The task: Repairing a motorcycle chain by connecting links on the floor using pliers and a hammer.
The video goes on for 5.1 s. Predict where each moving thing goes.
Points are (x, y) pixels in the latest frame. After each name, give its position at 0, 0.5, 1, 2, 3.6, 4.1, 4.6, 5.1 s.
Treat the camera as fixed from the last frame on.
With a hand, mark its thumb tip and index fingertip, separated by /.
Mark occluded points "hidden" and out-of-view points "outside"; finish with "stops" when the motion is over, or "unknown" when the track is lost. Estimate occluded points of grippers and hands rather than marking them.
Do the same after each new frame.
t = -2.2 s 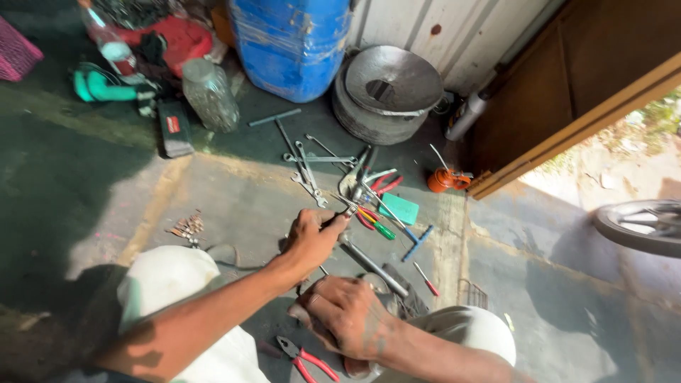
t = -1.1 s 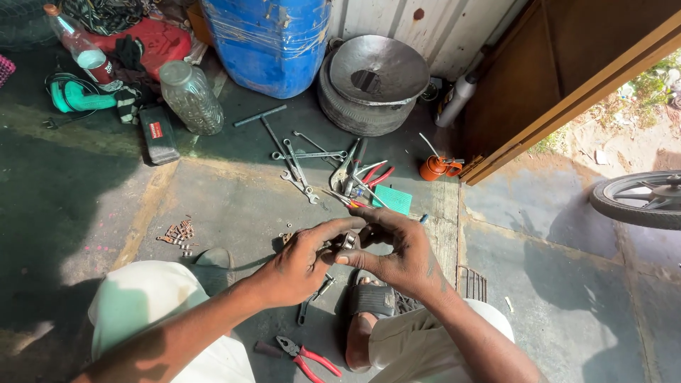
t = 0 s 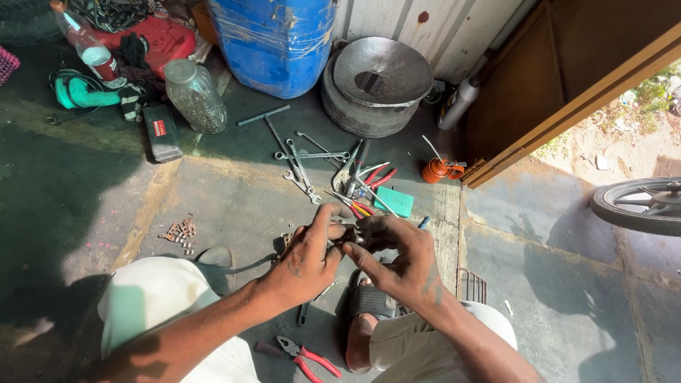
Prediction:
motorcycle chain: (349, 235) (340, 232) (298, 245) (297, 213) (290, 219) (304, 214) (290, 210) (271, 256)
red-handled combination pliers: (303, 356) (303, 356) (303, 356) (303, 356) hidden (537, 74) (390, 228) (368, 257)
left hand: (336, 249)/(344, 211) (349, 237)/(348, 226) (320, 253)/(313, 250) (316, 224)/(317, 228) (297, 220)/(310, 229) (305, 214)/(319, 218) (296, 210)/(301, 211) (309, 189)/(311, 197)
right hand: (345, 252)/(356, 230) (368, 215)/(364, 198) (372, 185)/(376, 184) (348, 233)/(342, 231) unknown

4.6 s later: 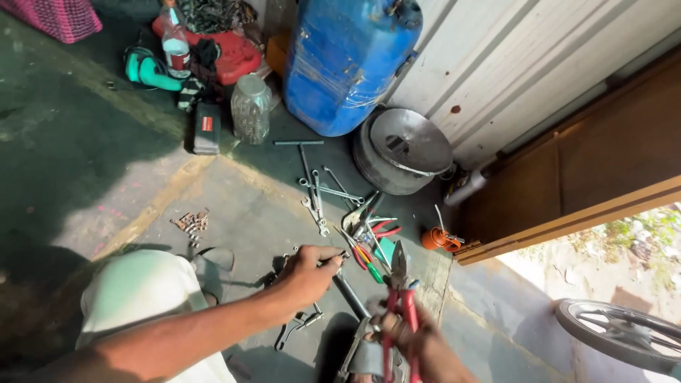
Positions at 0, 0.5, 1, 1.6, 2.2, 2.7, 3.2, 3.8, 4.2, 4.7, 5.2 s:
motorcycle chain: (334, 259) (313, 295) (333, 261) (334, 267) (338, 271) (341, 275) (351, 277) (355, 282) (351, 277) (362, 269) (365, 271)
red-handled combination pliers: (400, 298) (372, 316) (354, 320) (352, 323) (347, 324) (359, 321) (370, 313) (383, 312) (378, 308) (382, 301) (381, 295)
left hand: (341, 261)/(342, 262) (363, 252)/(359, 256) (345, 265)/(346, 267) (338, 273)/(338, 265) (345, 282)/(351, 261) (348, 284)/(351, 261) (358, 289)/(366, 263) (367, 295)/(378, 267) (378, 301)/(371, 269) (383, 299)/(372, 274) (378, 301)/(368, 268)
right hand: (382, 323)/(379, 306) (365, 344)/(360, 319) (356, 338)/(354, 314) (353, 343)/(353, 316) (352, 345)/(348, 319) (359, 340)/(361, 308) (356, 321)/(374, 285) (359, 316)/(366, 290) (362, 321)/(376, 278) (372, 311)/(390, 278) (372, 300)/(385, 282)

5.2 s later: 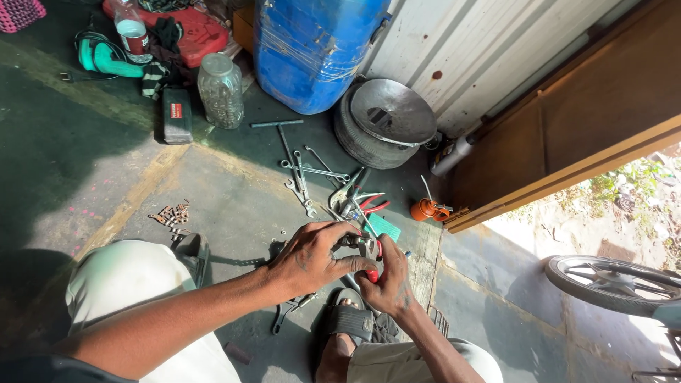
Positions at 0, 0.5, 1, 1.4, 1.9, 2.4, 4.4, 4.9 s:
motorcycle chain: (354, 243) (356, 235) (292, 271) (337, 231) (330, 238) (331, 234) hidden hidden
red-handled combination pliers: (373, 266) (372, 255) (368, 225) (393, 246) (377, 264) (368, 265) (277, 228) (270, 226)
left hand: (370, 271)/(358, 239) (373, 258)/(356, 231) (395, 247)/(380, 237) (356, 241)/(358, 219) (360, 252)/(353, 225) (358, 244)/(349, 229) unknown
right hand: (364, 271)/(376, 252) (366, 262)/(383, 232) (370, 216)/(383, 201) (378, 252)/(380, 243) (362, 286)/(360, 256) (345, 268)/(356, 244) (260, 228)/(261, 226) (259, 225)/(257, 218)

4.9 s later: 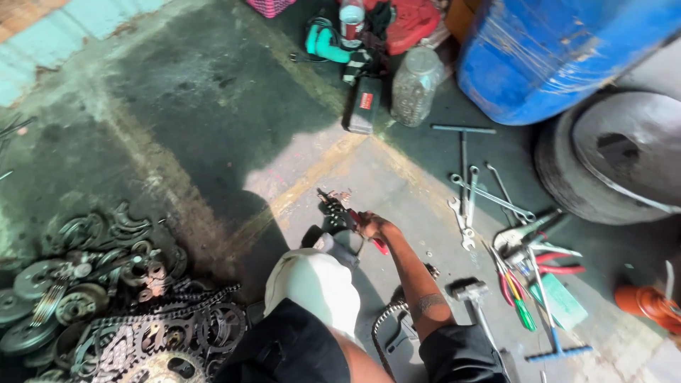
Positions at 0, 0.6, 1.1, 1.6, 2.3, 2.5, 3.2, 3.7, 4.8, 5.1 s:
motorcycle chain: hidden (388, 299) (375, 281) (389, 275) (428, 315) (377, 273) (462, 314) (468, 313) (463, 311) (469, 309)
red-handled combination pliers: (368, 232) (420, 255) hidden hidden outside hidden hidden hidden outside outside
right hand: (357, 227)/(359, 219) (459, 252)/(468, 228) outside outside outside/(452, 375) outside/(463, 342) outside/(478, 351) outside/(468, 358) outside/(415, 377) outside

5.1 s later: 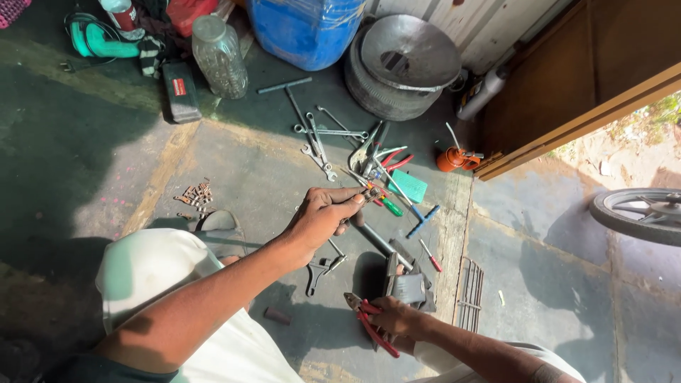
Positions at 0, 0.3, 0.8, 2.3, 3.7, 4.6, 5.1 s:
motorcycle chain: (364, 197) (361, 218) (372, 246) (356, 260) (360, 258) (368, 244) (401, 208)
red-handled combination pliers: (367, 317) (326, 322) stops
left hand: (362, 200)/(374, 200) (357, 222)/(371, 220) (364, 254)/(375, 245) (358, 271)/(362, 259) (359, 262)/(360, 264) (351, 264)/(346, 232) (320, 232)/(321, 222)
right hand: (370, 319)/(366, 317) (368, 294)/(364, 284) (400, 248)/(380, 261) (383, 254)/(373, 246) (379, 256)/(371, 250) (404, 255)/(405, 229) (502, 210)/(513, 195)

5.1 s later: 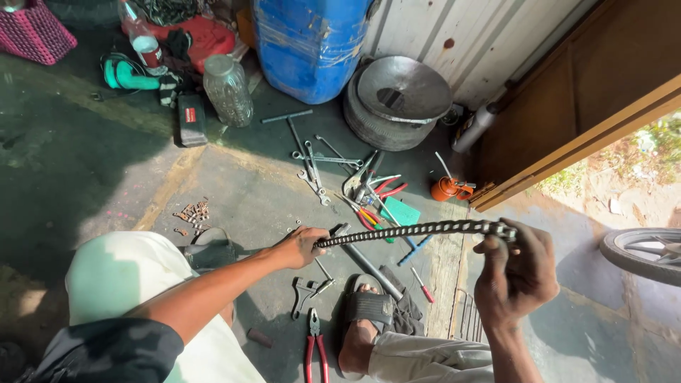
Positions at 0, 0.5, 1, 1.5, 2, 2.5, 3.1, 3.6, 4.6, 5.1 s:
motorcycle chain: (399, 231) (369, 204) (338, 184) (272, 212) (281, 240) (281, 259) (301, 256) (290, 263) (253, 279) (287, 243)
left hand: (321, 252)/(323, 242) (314, 205)/(322, 190) (260, 165)/(271, 145) (159, 212)/(168, 212) (231, 212)/(233, 210) (259, 232)/(268, 227) (260, 244)/(271, 237) (268, 265)/(272, 259) (301, 267)/(296, 252) (284, 248)/(280, 249)
right hand: (492, 237)/(503, 223) (573, 173)/(572, 166) (575, 156)/(578, 139) (412, 179)/(423, 166) (364, 216)/(376, 212) (366, 217)/(379, 224) (369, 251)/(377, 253) (377, 244)/(379, 247) (342, 244)/(339, 238) (333, 239)/(332, 235)

